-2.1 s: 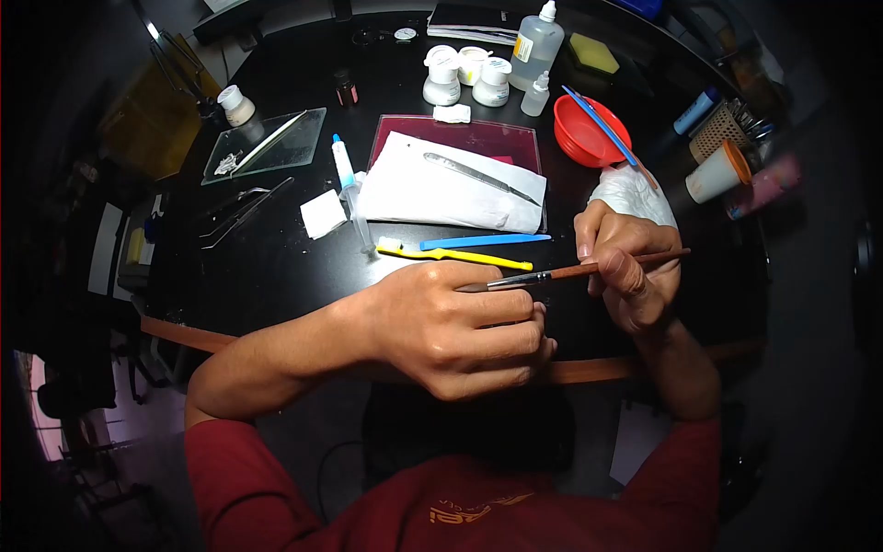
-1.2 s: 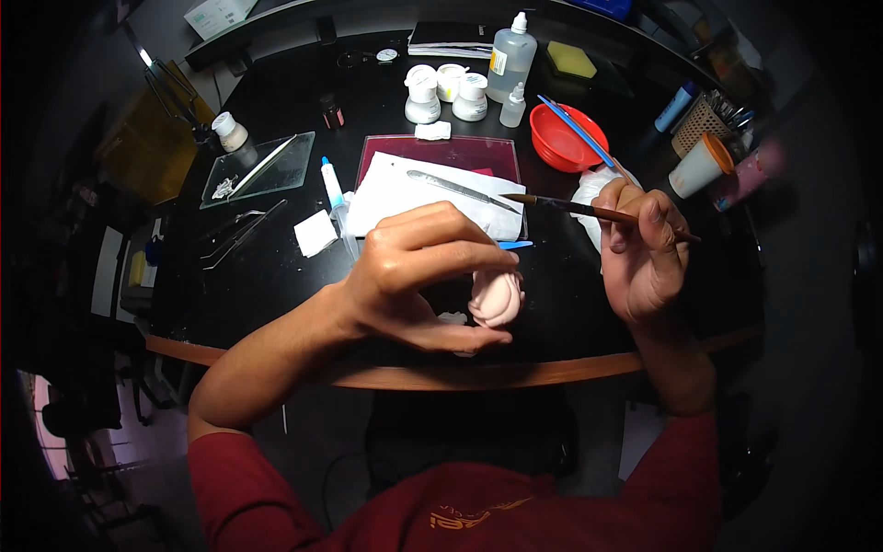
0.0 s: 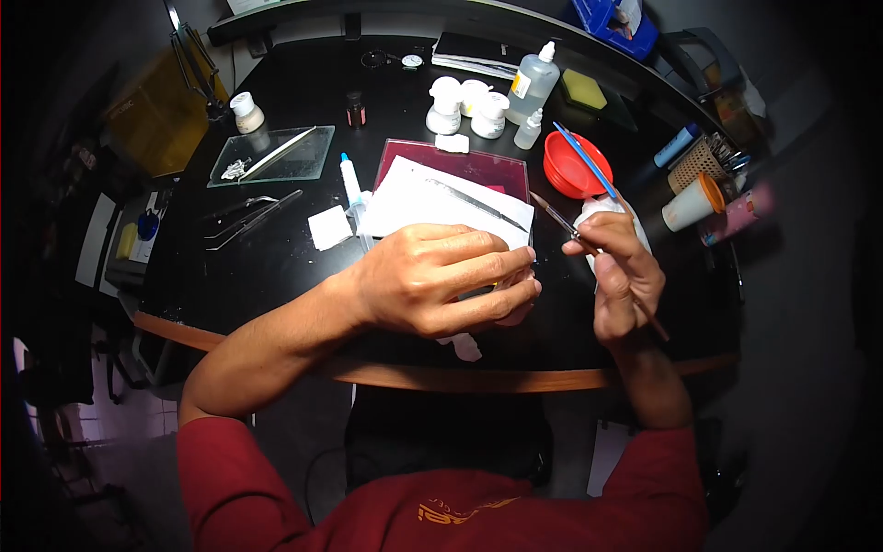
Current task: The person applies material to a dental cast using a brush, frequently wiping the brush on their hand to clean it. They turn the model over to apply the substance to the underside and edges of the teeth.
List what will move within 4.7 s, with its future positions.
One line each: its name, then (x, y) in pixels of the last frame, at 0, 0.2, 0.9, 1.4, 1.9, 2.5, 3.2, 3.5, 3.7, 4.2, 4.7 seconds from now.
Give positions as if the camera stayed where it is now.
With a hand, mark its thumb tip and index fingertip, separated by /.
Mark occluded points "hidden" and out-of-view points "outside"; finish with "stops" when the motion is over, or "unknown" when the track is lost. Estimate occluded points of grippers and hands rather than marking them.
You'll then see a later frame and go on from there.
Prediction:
wooden-handled brush: (602, 259) (598, 248) (596, 245) (612, 265) (616, 283) (613, 297) (606, 296) stops
pale pink dental cast: (513, 297) (509, 275) (504, 203) (499, 223) (500, 246) (501, 248) stops
left hand: (508, 304)/(528, 281) (503, 305)/(522, 245) (480, 182)/(515, 200) (505, 257)/(511, 195) (498, 287)/(516, 220) (491, 271)/(519, 231) (487, 270)/(519, 224) stops
right hand: (599, 263)/(582, 231) (581, 243)/(576, 222) (561, 227)/(568, 200) (579, 257)/(581, 235) (567, 274)/(573, 259) (565, 278)/(571, 267) (559, 276)/(566, 265) (558, 275)/(563, 263) stops

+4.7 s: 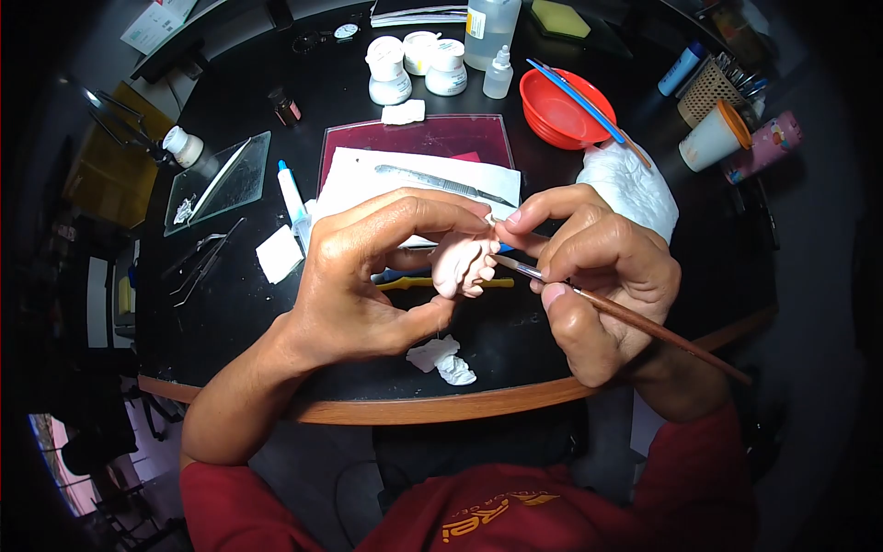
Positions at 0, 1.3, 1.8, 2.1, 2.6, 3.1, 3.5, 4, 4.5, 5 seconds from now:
wooden-handled brush: (622, 313) (625, 318) (625, 318) (624, 318) (625, 321) (625, 323) (626, 324) (630, 318) (630, 316) (465, 380)
pale pink dental cast: (465, 264) (465, 267) (465, 267) (464, 268) (465, 269) (465, 270) (465, 268) (465, 269) (466, 269) (469, 299)
left hand: (448, 285)/(482, 224) (448, 288)/(482, 227) (449, 290)/(480, 228) (448, 290)/(482, 228) (449, 290)/(480, 228) (447, 291)/(484, 224) (446, 290)/(482, 224) (447, 291)/(484, 224) (449, 290)/(484, 227) (477, 345)/(497, 258)

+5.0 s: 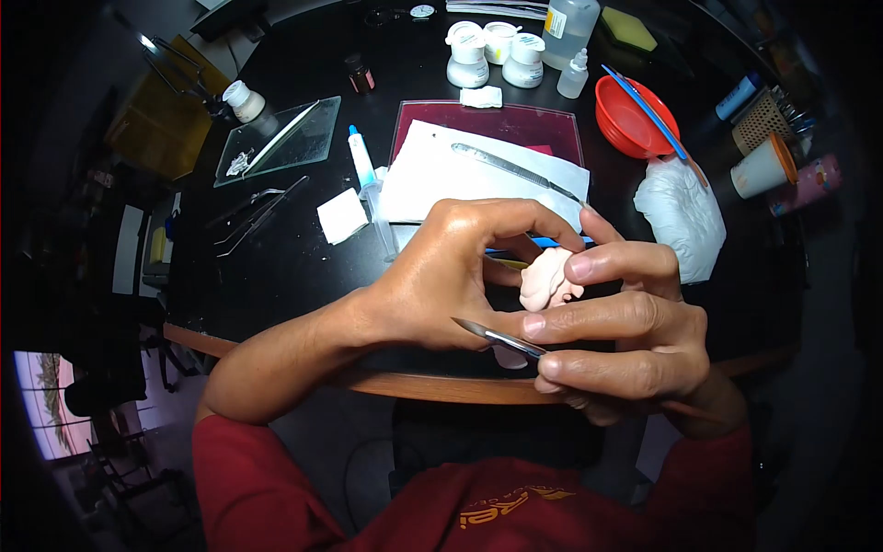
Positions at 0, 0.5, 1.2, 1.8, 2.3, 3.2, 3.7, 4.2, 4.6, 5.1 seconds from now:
wooden-handled brush: (544, 356) (505, 339) (601, 348) (606, 336) (567, 357) (682, 273) (662, 321) stops
pale pink dental cast: (550, 280) (549, 295) (556, 288) (554, 272) (526, 235) (548, 250) (540, 248) stops
left hand: (543, 328)/(575, 246) (546, 351)/(575, 269) (548, 332)/(580, 252) (542, 319)/(573, 234) (526, 266)/(537, 198) (544, 297)/(561, 210) (534, 293)/(557, 212) (531, 287)/(558, 209) stops
right hand: (533, 385)/(543, 375) (516, 372)/(506, 346) (535, 388)/(559, 326) (543, 359)/(562, 306) (542, 355)/(525, 330) (655, 268)/(653, 234) (614, 298)/(609, 272) (614, 291)/(606, 273) stops

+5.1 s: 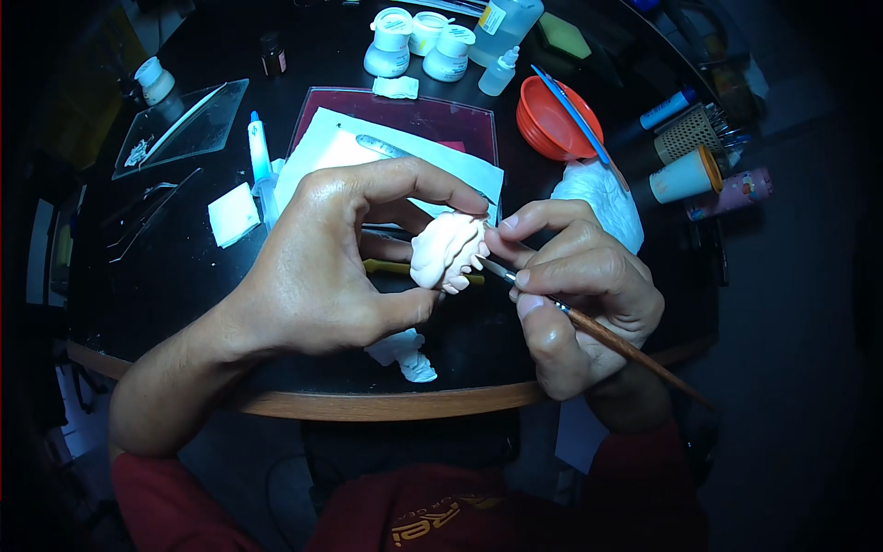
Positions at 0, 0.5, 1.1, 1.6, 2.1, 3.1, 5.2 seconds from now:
right hand: (538, 296)/(527, 280) (529, 302)/(525, 286) (535, 301)/(528, 282) (531, 304)/(525, 291) (534, 301)/(529, 292) (549, 305)/(541, 289) (551, 313)/(547, 304)

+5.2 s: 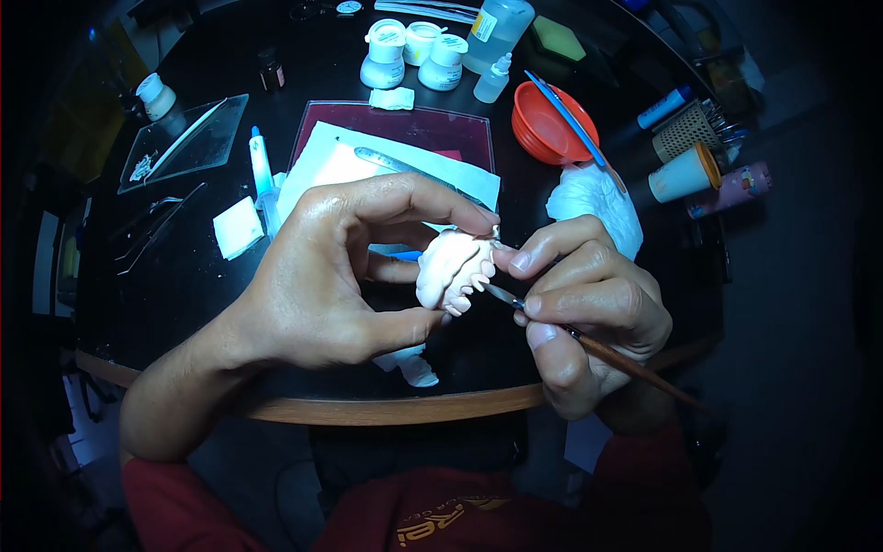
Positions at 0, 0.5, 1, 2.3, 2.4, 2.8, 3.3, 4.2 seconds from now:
right hand: (542, 317)/(537, 309) (541, 318)/(535, 310) (538, 320)/(532, 313) (546, 330)/(542, 318) (543, 329)/(543, 321) (541, 326)/(542, 322) (544, 329)/(544, 320) (549, 336)/(547, 319)

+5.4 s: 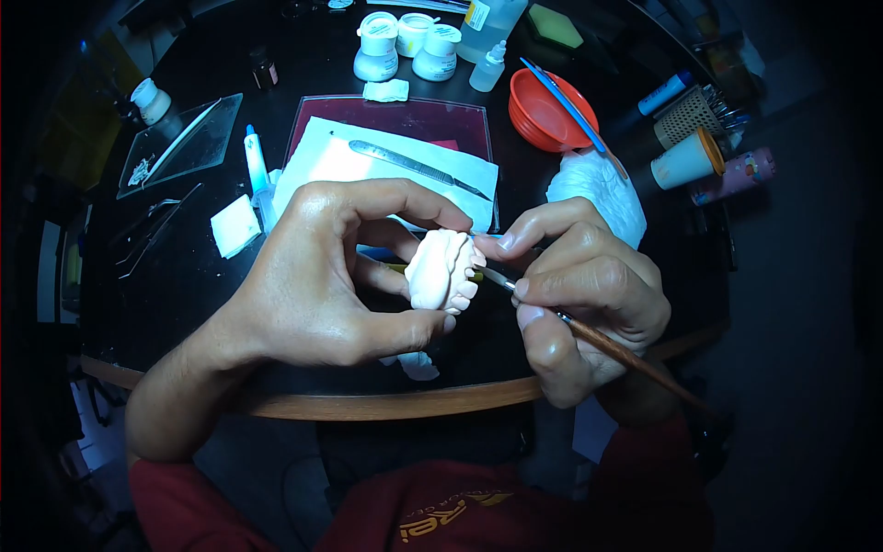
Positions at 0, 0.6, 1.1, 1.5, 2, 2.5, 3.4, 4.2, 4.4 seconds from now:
wooden-handled brush: (596, 339) (605, 346) (604, 349) (599, 358) (600, 363) (597, 360) (602, 366) stops
left hand: (443, 316)/(463, 230) (444, 323)/(464, 228) (447, 323)/(468, 220) (445, 323)/(471, 218) (444, 322)/(471, 219) (444, 323)/(472, 221) (448, 327)/(471, 233) stops
right hand: (535, 306)/(527, 290) (542, 312)/(536, 301) (549, 319)/(543, 307) (543, 328)/(541, 316) (542, 326)/(540, 318) (543, 328)/(541, 320) (546, 332)/(544, 327) (545, 331)/(547, 332) (548, 331)/(552, 328)

